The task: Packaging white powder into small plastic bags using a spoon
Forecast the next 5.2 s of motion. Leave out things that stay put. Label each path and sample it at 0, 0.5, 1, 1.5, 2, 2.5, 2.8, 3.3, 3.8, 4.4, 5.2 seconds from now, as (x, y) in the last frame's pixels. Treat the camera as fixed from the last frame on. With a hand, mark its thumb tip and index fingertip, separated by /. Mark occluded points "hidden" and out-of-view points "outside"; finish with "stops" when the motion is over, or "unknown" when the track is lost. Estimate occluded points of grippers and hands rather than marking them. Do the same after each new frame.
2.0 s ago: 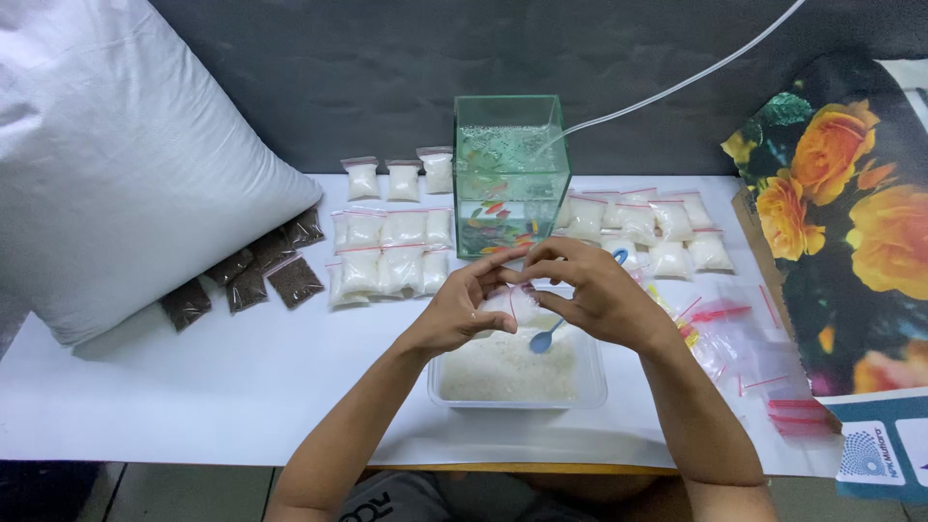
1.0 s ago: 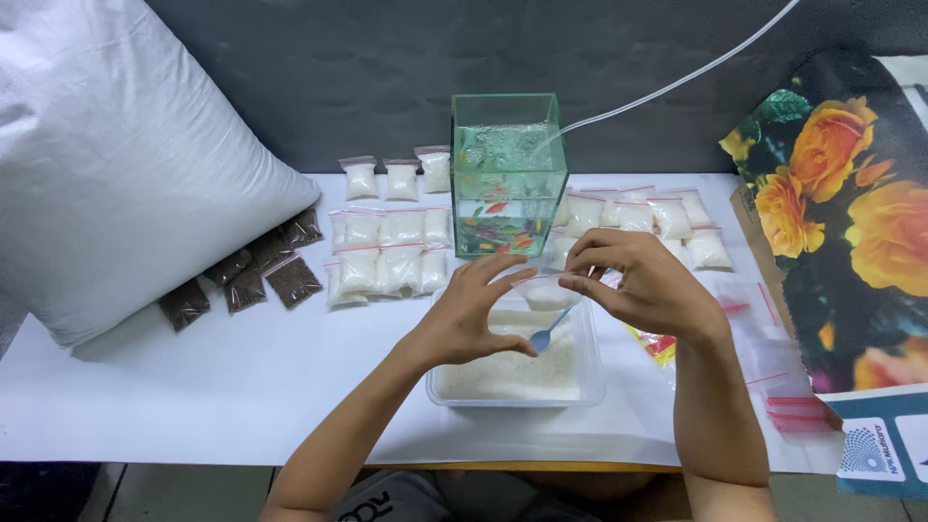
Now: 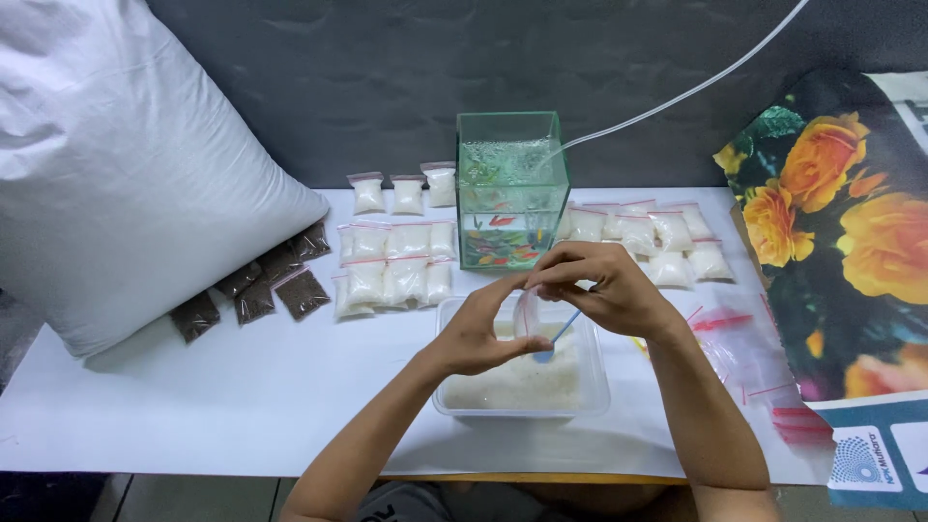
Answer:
small clear zip bag with red seal: (525, 315) (498, 306) (495, 307) (482, 307) (485, 311) (479, 313) stops
long blue plastic spoon: (571, 319) (571, 319) (571, 319) (571, 319) (551, 303) (521, 310) (530, 315) (555, 305) (511, 324) (515, 304) (575, 247)
left hand: (552, 346)/(545, 279) (524, 331)/(510, 278) (487, 332)/(501, 271) (512, 337)/(499, 269) (511, 350)/(517, 277) (505, 343)/(510, 278) (505, 344)/(510, 278) (508, 343)/(510, 281) (508, 341)/(510, 278) (504, 335)/(501, 276) (507, 332)/(501, 276)
right hand: (539, 287)/(527, 289) (526, 267)/(520, 262) (500, 305)/(515, 274) (544, 246)/(565, 239) (550, 293)/(553, 279) (519, 281)/(524, 298) (522, 290)/(527, 307) (550, 267)/(558, 289) (507, 288)/(511, 305) (522, 255)/(524, 271) (640, 207)/(623, 228)

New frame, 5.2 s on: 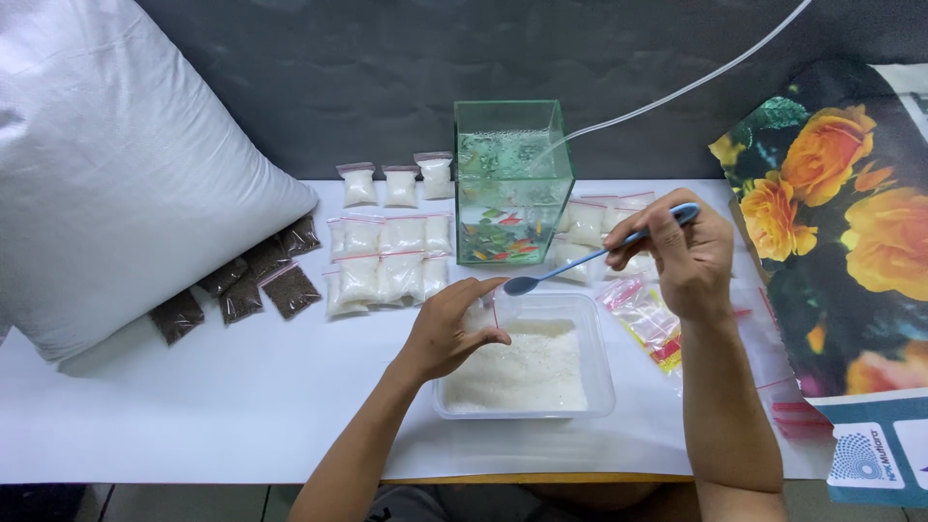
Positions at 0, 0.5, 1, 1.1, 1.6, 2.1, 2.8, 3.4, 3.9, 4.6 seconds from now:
long blue plastic spoon: (599, 252) (530, 343) (501, 334) (504, 331) (589, 257) (606, 251) (512, 336) (541, 334) (584, 267) (598, 253)
right hand: (658, 207)/(638, 229) (510, 297)/(517, 323) (501, 281)/(500, 303) (506, 276)/(508, 296) (620, 195)/(613, 213) (686, 202)/(654, 225) (514, 300)/(516, 318) (533, 282)/(538, 302) (601, 210)/(598, 227) (643, 190)/(629, 212)

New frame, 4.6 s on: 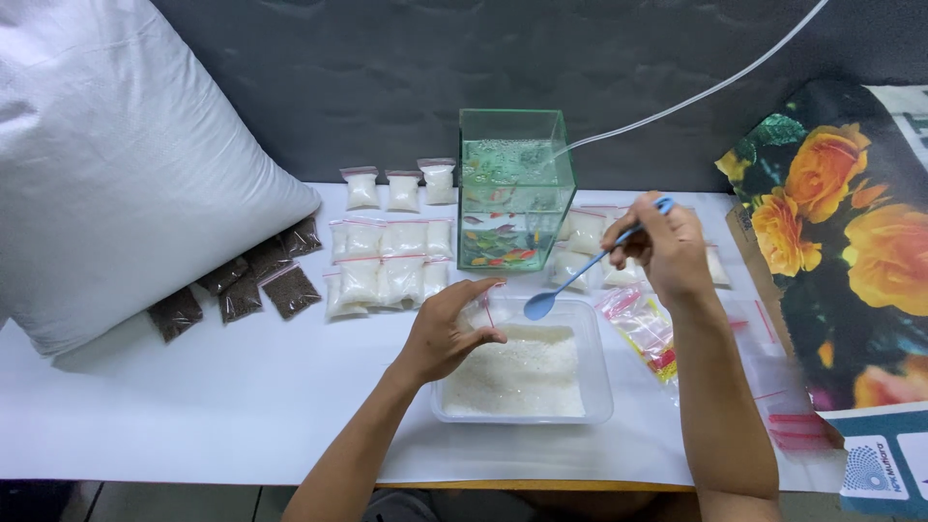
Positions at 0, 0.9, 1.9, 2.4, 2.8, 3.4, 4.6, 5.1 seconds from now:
long blue plastic spoon: (597, 258) (535, 334) (606, 252) (517, 335) (539, 335) (598, 254) (518, 337) (523, 328)
right hand: (643, 198)/(629, 219) (528, 281)/(531, 299) (665, 197)/(647, 220) (513, 303)/(516, 318) (531, 283)/(534, 302) (635, 199)/(629, 216) (508, 293)/(518, 317) (527, 272)/(530, 293)

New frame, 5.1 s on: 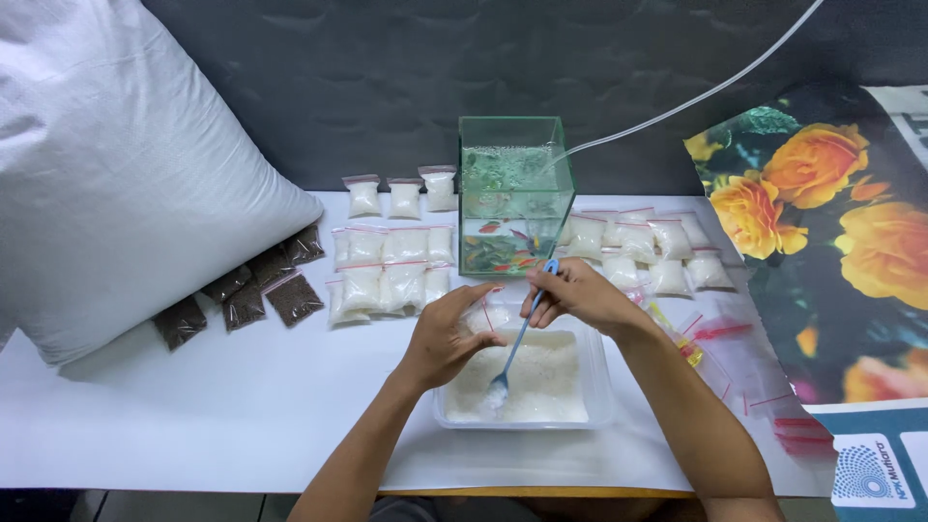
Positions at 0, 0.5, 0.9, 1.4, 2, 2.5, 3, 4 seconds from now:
small clear zip bag with red seal: (484, 315) (486, 314) (485, 314) (467, 299) (469, 305) (474, 309) stops
long blue plastic spoon: (523, 332) (600, 257) (617, 261) (532, 347) (511, 338) (588, 262) (601, 258) (529, 343)
left hand: (511, 337)/(502, 283) (512, 340)/(502, 284) (510, 340)/(502, 283) (466, 311)/(468, 272) (494, 328)/(479, 280) (505, 336)/(486, 288) stops
right hand: (526, 276)/(529, 297) (646, 206)/(637, 226) (682, 208)/(657, 239) (516, 303)/(523, 325) (514, 284)/(516, 307) (628, 209)/(620, 227) (667, 210)/(642, 236) (523, 292)/(525, 310)

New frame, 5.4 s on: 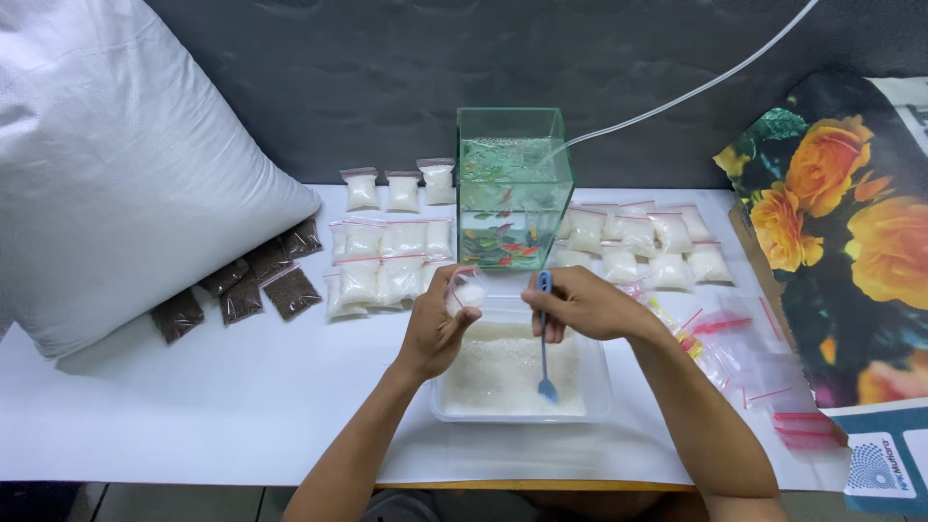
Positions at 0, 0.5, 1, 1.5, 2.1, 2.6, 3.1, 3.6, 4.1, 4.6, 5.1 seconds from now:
long blue plastic spoon: (544, 339) (508, 336) (538, 298) (568, 254) (563, 324) (510, 336) (553, 283) (569, 260) (571, 274) (516, 331) (541, 312)
left hand: (480, 309)/(472, 275) (492, 313)/(473, 276) (492, 316)/(484, 274) (498, 320)/(490, 270) stops
right hand: (522, 294)/(531, 316) (502, 292)/(501, 312) (554, 241)/(551, 256) (619, 211)/(608, 233) (548, 274)/(555, 309) (507, 288)/(507, 311) (581, 224)/(575, 243) (629, 218)/(608, 244) (593, 225)/(587, 252) (511, 289)/(515, 316) (551, 251)/(549, 273)

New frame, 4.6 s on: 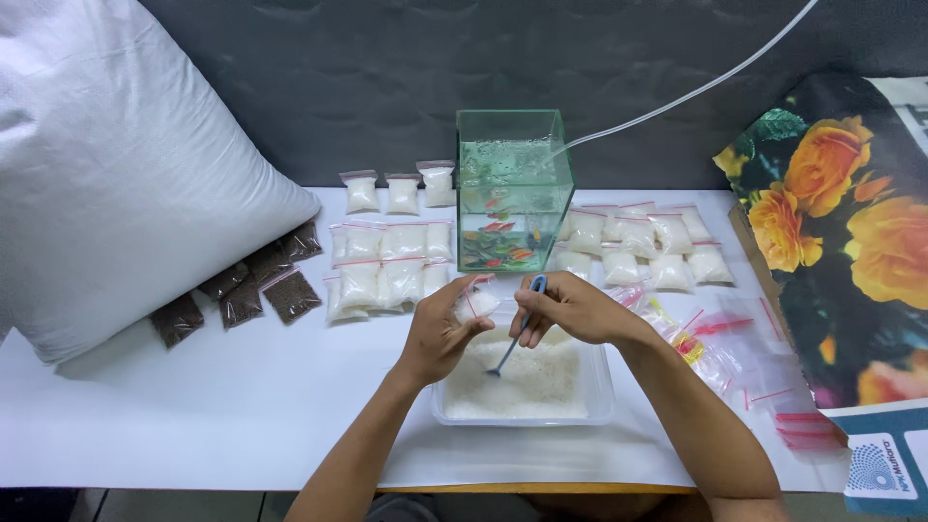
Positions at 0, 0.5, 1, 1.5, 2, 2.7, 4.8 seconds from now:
long blue plastic spoon: (518, 334) (542, 314) (573, 262) (563, 329) (511, 336) (588, 252) (563, 358)
right hand: (512, 292)/(516, 319) (551, 253)/(550, 275) (628, 225)/(614, 252) (547, 284)/(554, 311) (504, 291)/(506, 319) (635, 198)/(625, 220) unknown

